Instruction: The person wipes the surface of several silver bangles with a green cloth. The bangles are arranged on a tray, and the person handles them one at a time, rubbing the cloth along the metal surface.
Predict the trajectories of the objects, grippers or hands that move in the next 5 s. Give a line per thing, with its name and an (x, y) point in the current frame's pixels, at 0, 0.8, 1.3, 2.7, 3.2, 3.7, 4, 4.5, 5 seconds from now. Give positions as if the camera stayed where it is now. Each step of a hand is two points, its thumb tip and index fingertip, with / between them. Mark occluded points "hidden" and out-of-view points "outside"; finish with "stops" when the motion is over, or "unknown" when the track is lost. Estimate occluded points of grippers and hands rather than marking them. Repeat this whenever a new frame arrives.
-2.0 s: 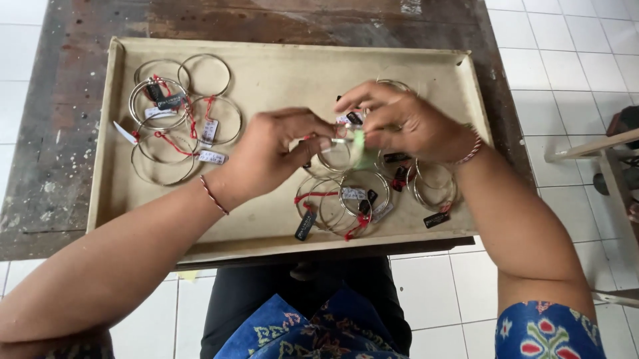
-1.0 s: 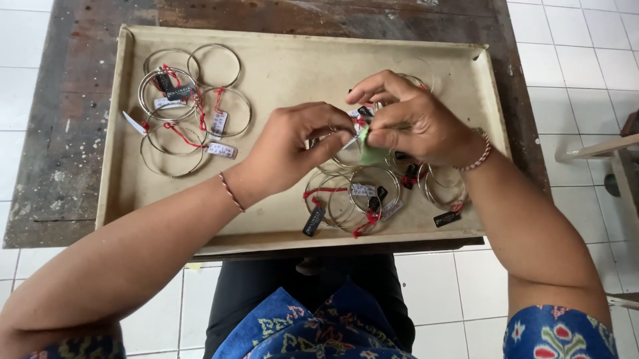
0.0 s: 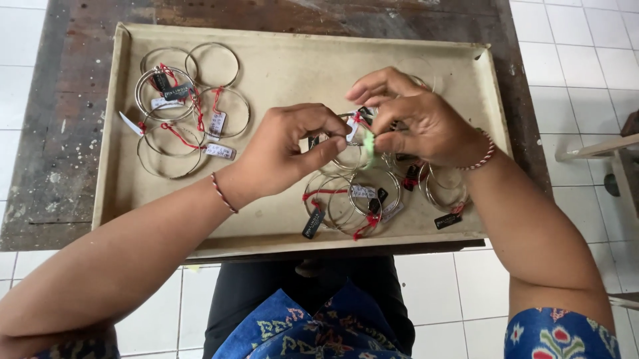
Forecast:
left hand: (341, 143)/(345, 142) (351, 144)/(349, 147) (349, 139)/(340, 145) (347, 136)/(352, 136) (355, 147)/(357, 143) (351, 137)/(350, 141) (348, 137)/(344, 145) (354, 146)/(348, 151) (353, 145)/(350, 151)
right hand: (372, 145)/(378, 140) (368, 148)/(372, 153) (383, 139)/(379, 144) (382, 134)/(379, 139) (363, 144)/(368, 150) (363, 137)/(371, 144) (385, 137)/(380, 141) (366, 148)/(367, 154) (367, 151)/(366, 157)

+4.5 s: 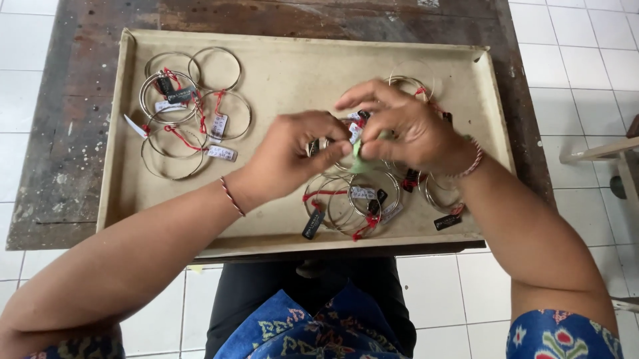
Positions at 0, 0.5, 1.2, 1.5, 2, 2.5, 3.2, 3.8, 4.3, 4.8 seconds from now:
green cloth: (360, 159) (360, 159) (360, 160) (369, 143) (371, 134) (362, 149) (363, 145) (364, 142) (355, 160) (362, 143)
silver bangle with tag: (349, 145) (351, 145) (351, 144) (351, 137) (353, 134) (349, 142) (348, 140) (344, 134) (345, 145) (345, 126)
left hand: (352, 148)/(346, 153) (351, 148)/(348, 153) (351, 149)/(345, 151) (339, 131)/(334, 145) (340, 134)/(343, 145) (346, 143)/(345, 145) (343, 138)/(343, 145) (331, 115)/(348, 128) (343, 138)/(345, 146) (329, 117)/(341, 124)
right hand: (363, 150)/(365, 156) (364, 153)/(364, 159) (364, 154)/(364, 160) (375, 139)/(375, 142) (383, 133)/(374, 130) (366, 143)/(367, 148) (372, 140)/(368, 149) (375, 140)/(369, 137) (361, 159)/(358, 154) (371, 140)/(372, 137)

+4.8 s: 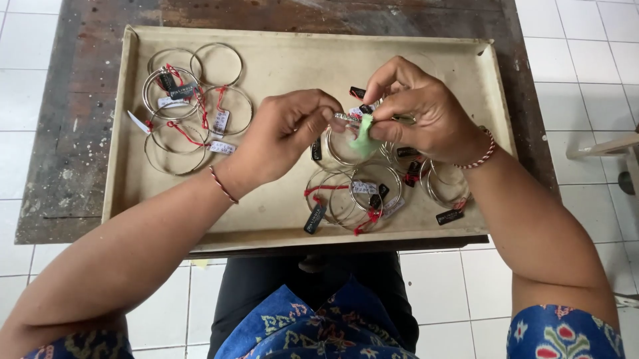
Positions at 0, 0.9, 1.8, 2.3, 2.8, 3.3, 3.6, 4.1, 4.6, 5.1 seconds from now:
green cloth: (363, 138) (377, 131) (375, 133) (366, 132) (382, 111) (433, 46) (426, 49) (415, 57) (414, 61) (363, 124)
silver bangle with tag: (346, 121) (355, 120) (352, 126) (350, 122) (350, 106) (239, 39) (235, 68) (232, 73) stops
silver bangle with tag: hidden hidden hidden hidden (354, 138) (354, 138) (354, 138) (354, 138) (343, 127) (350, 127)
left hand: (330, 111)/(343, 118) (334, 120)/(344, 130) (333, 121)/(344, 122) (341, 119)/(344, 122) (322, 112)/(330, 114) (219, 42)/(240, 51) (234, 72)/(245, 68) (316, 163)/(324, 161) (328, 129)/(334, 129) (335, 124)/(342, 120)
right hand: (372, 134)/(373, 131) (388, 127)/(377, 118) (390, 132)/(382, 125) (369, 132)/(376, 132) (398, 104)/(391, 104) (459, 35)/(449, 35) (450, 39)/(447, 32) (439, 43)/(432, 41) (439, 47)/(430, 48) (373, 113)/(376, 120)

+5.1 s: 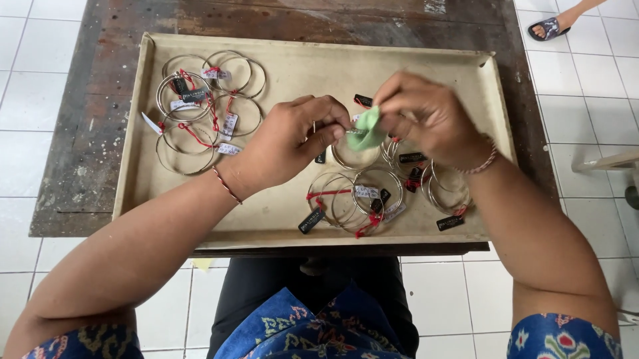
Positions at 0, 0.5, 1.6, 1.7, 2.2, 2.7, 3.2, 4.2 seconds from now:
green cloth: (366, 130) (362, 147) (372, 145) (373, 146) (361, 155) (367, 154) (365, 151) (360, 157)
silver bangle with tag: (353, 132) (349, 126) (355, 134) (356, 136) (352, 140) (353, 137) (354, 142) (352, 146)
left hand: (340, 129)/(346, 124) (343, 124)/(348, 126) (346, 127)/(333, 146) (347, 128)/(333, 146) (358, 139)/(347, 149) (341, 128)/(343, 138) (353, 140)/(354, 148) (353, 144)/(349, 155)
right hand: (377, 119)/(379, 126) (363, 136)/(367, 136) (376, 138)/(379, 143) (378, 139)/(381, 145) (359, 147)/(371, 150) (371, 148)/(369, 153) (371, 141)/(371, 146) (360, 150)/(373, 153)

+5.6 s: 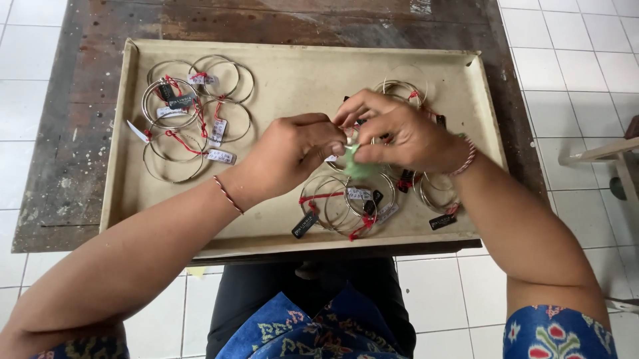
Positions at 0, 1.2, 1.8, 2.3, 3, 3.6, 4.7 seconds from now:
green cloth: (355, 163) (360, 161) (355, 161) (359, 154) (360, 153) (362, 158) (364, 146)
right hand: (351, 157)/(366, 159) (356, 155)/(368, 158) (354, 154)/(367, 158) (363, 147)/(369, 151) (363, 149)/(372, 149) (366, 150)/(370, 154) (370, 145)/(375, 149)

